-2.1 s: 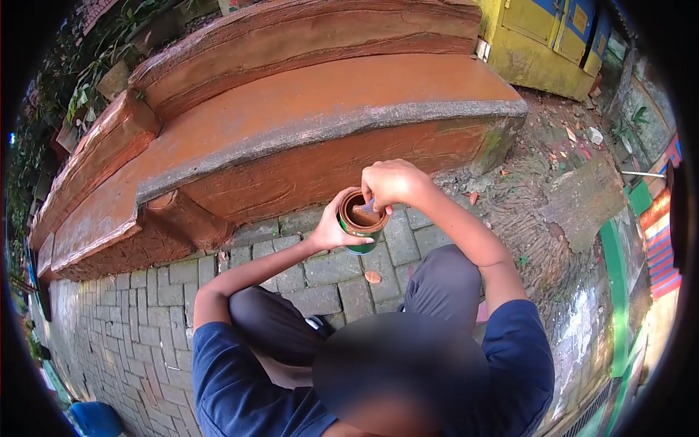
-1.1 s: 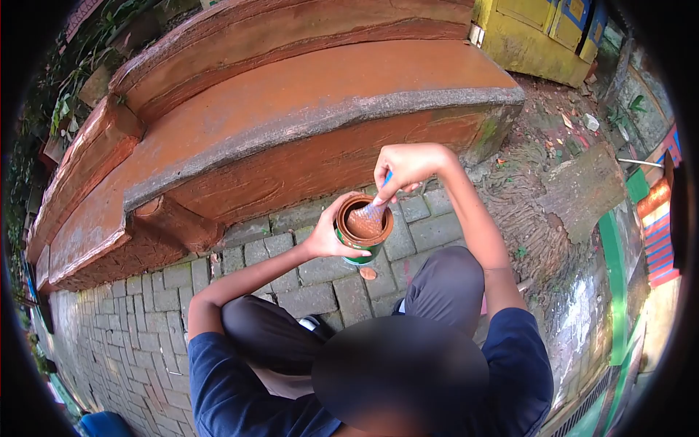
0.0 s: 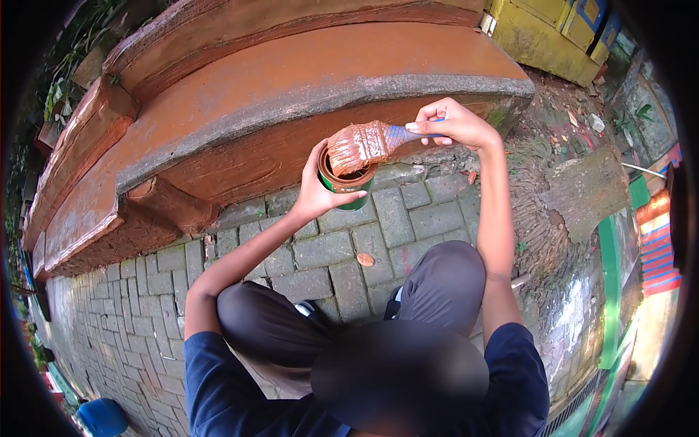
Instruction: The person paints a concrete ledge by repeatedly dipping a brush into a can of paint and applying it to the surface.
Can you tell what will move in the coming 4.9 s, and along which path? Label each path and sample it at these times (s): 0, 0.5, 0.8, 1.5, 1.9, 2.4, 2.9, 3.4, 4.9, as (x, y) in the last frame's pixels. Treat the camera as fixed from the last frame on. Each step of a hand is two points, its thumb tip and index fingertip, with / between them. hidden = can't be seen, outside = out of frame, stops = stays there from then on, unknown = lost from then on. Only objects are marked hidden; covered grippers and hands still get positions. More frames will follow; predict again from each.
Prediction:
green paint can: (346, 177) (342, 174) (336, 162) (330, 162) (331, 159) (357, 162) (338, 180) (321, 180) (464, 146)
blue-handled paintbrush: (380, 140) (379, 127) (385, 114) (379, 113) (377, 115) (442, 142) (532, 136) (513, 113) (494, 116)
left hand: (363, 195)/(333, 139) (360, 188)/(328, 134) (353, 171)/(324, 128) (349, 171)/(316, 130) (353, 164)/(321, 128) (371, 173)/(345, 135) (349, 201)/(317, 152) (332, 193)/(300, 157) (479, 157)/(454, 120)
right hand: (414, 129)/(420, 138) (412, 119)/(418, 128) (418, 108)/(426, 120) (411, 108)/(419, 117) (409, 111)/(416, 122) (464, 154)/(464, 158) (538, 148)/(537, 153) (510, 119)/(511, 121) (488, 134)/(492, 121)

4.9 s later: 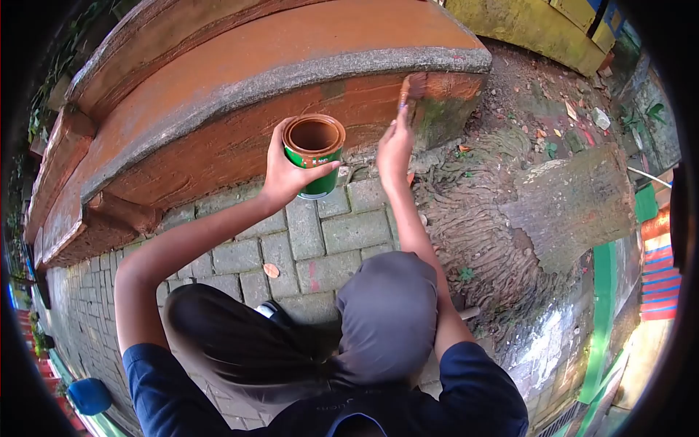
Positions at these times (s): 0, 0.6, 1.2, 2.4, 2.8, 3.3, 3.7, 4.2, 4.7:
green paint can: (313, 153) (271, 154) (275, 149) (250, 144) (223, 152) (259, 155) (261, 159) (265, 164) (240, 175)
blue-handled paintbrush: (406, 101) (320, 120) (357, 111) (354, 112) (281, 133) (447, 123) (457, 112) (369, 143) (379, 146)
left hand: (337, 166)/(302, 119) (292, 173)/(254, 126) (296, 155)/(248, 127) (272, 146)/(225, 122) (242, 152)/(200, 133) (281, 169)/(233, 131) unknown
right hand: (395, 127)/(405, 107) (348, 138)/(339, 120) (355, 136)/(362, 123) (354, 130)/(354, 132) (296, 145)/(299, 140) (458, 138)/(463, 137) (452, 127)/(453, 131) (378, 158)/(384, 158) (380, 161)/(384, 153)

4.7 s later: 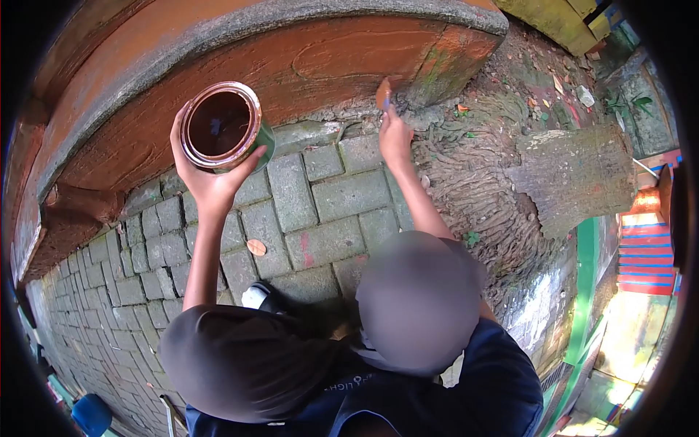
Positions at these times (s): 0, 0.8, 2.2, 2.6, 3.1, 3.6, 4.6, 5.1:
green paint can: (227, 128) (225, 139) (206, 167) (182, 195) (176, 199) (190, 192) (253, 197) (243, 186)
blue-handled paintbrush: (384, 98) (425, 98) (419, 105) (349, 99) (195, 138) (178, 195) (256, 194) (249, 157)
left hand: (262, 149)/(190, 106) (257, 155)/(192, 117) (243, 182)/(173, 147) (213, 203)/(155, 182) (201, 200)/(153, 190) (212, 215)/(170, 167) (275, 232)/(240, 165) (268, 203)/(232, 151)
right hand: (387, 114)/(389, 106) (432, 113)/(430, 112) (420, 118)/(421, 117) (345, 111)/(346, 109) (214, 137)/(219, 125) (208, 165)/(208, 164) (262, 185)/(271, 176) (269, 145)/(277, 128)

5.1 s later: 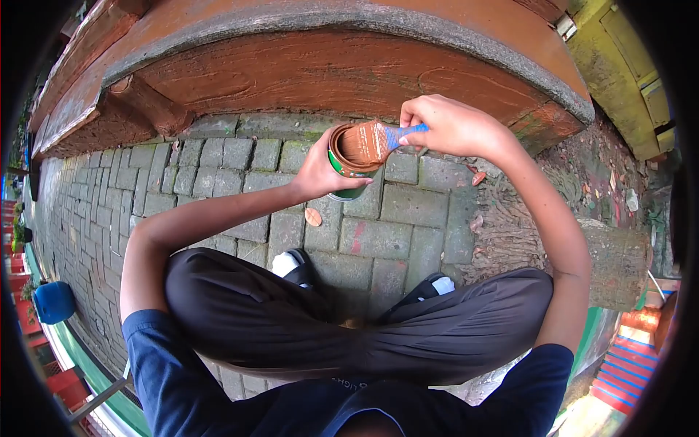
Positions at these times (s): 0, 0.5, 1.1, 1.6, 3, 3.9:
green paint can: (353, 160) (322, 138) (295, 108) (280, 116) (360, 120) (359, 121)
blue-handled paintbrush: (381, 139) (384, 101) (334, 81) (388, 86) (449, 138) (414, 130)
left hand: (371, 183)/(354, 125) (344, 150)/(316, 114) (316, 103)/(284, 89) (301, 115)/(269, 96) (377, 135)/(361, 97) (375, 138)/(357, 96)
right hand: (405, 139)/(413, 128) (412, 101)/(417, 95) (355, 88)/(358, 82) (404, 104)/(409, 104) (452, 156)/(455, 146) (412, 152)/(411, 141)

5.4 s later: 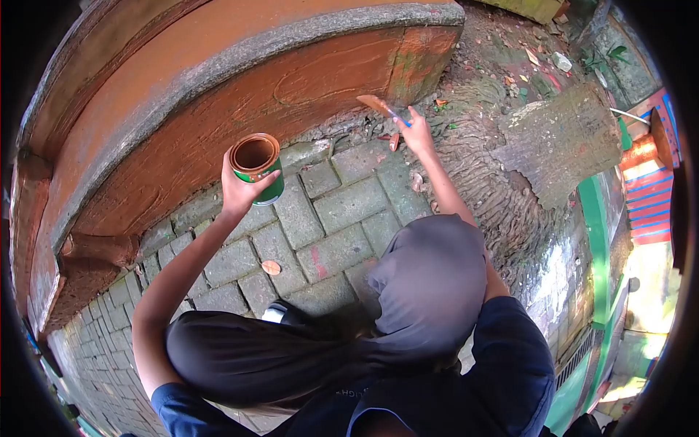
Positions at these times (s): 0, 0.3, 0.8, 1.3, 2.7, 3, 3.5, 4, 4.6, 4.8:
green paint can: (257, 167) (284, 164) hidden hidden (317, 146) (321, 147) (309, 145) (319, 146) (305, 132) (303, 137)
blue-handled paintbrush: (384, 108) (456, 79) (417, 77) (434, 70) (429, 102) (429, 82) (420, 111) (423, 74) (398, 90) (359, 109)
left hand: (278, 173)/(247, 145) (303, 175)/(277, 141) unknown
right hand: (397, 119)/(403, 109) (452, 102)/(460, 89) (416, 101)/(420, 83) (433, 96)/(437, 78) (434, 115)/(460, 94) (435, 103)/(443, 80) (423, 126)/(426, 110) (428, 100)/(432, 81) (426, 112)/(412, 95) (396, 105)/(378, 103)

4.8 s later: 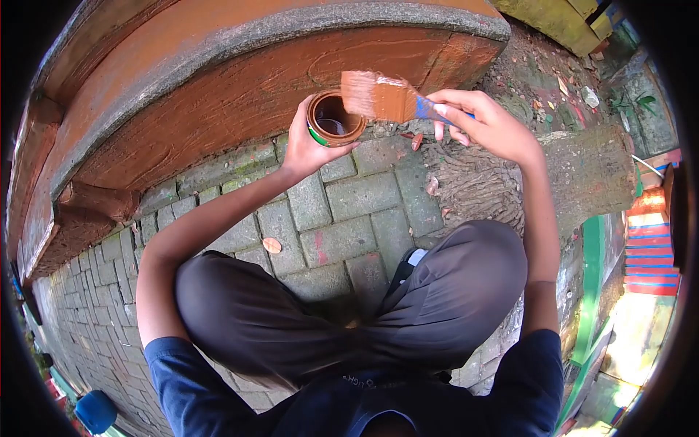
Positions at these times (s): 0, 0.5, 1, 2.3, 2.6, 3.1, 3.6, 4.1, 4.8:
green paint can: (334, 119) (325, 139) (330, 142) (318, 134) (307, 122) (322, 108) (349, 106) (384, 104) (358, 105)
blue-handled paintbrush: (402, 103) (365, 128) (338, 148) (340, 130) (338, 103) (363, 92) (409, 75) (478, 59) (530, 84)
left hand: (356, 142)/(321, 94) (347, 163)/(328, 105) (338, 168)/(326, 111) (325, 162)/(311, 99) (328, 144)/(300, 94) (345, 128)/(320, 80) (374, 117)/(345, 76) (403, 118)/(382, 80) (378, 123)/(351, 77)
right hand: (441, 107)/(421, 101) (345, 142)/(345, 138) (353, 143)/(357, 142) (346, 121)/(362, 128) (364, 94)/(375, 97) (383, 95)/(381, 66) (436, 83)/(429, 76) (492, 72)/(492, 65) (532, 95)/(537, 94)

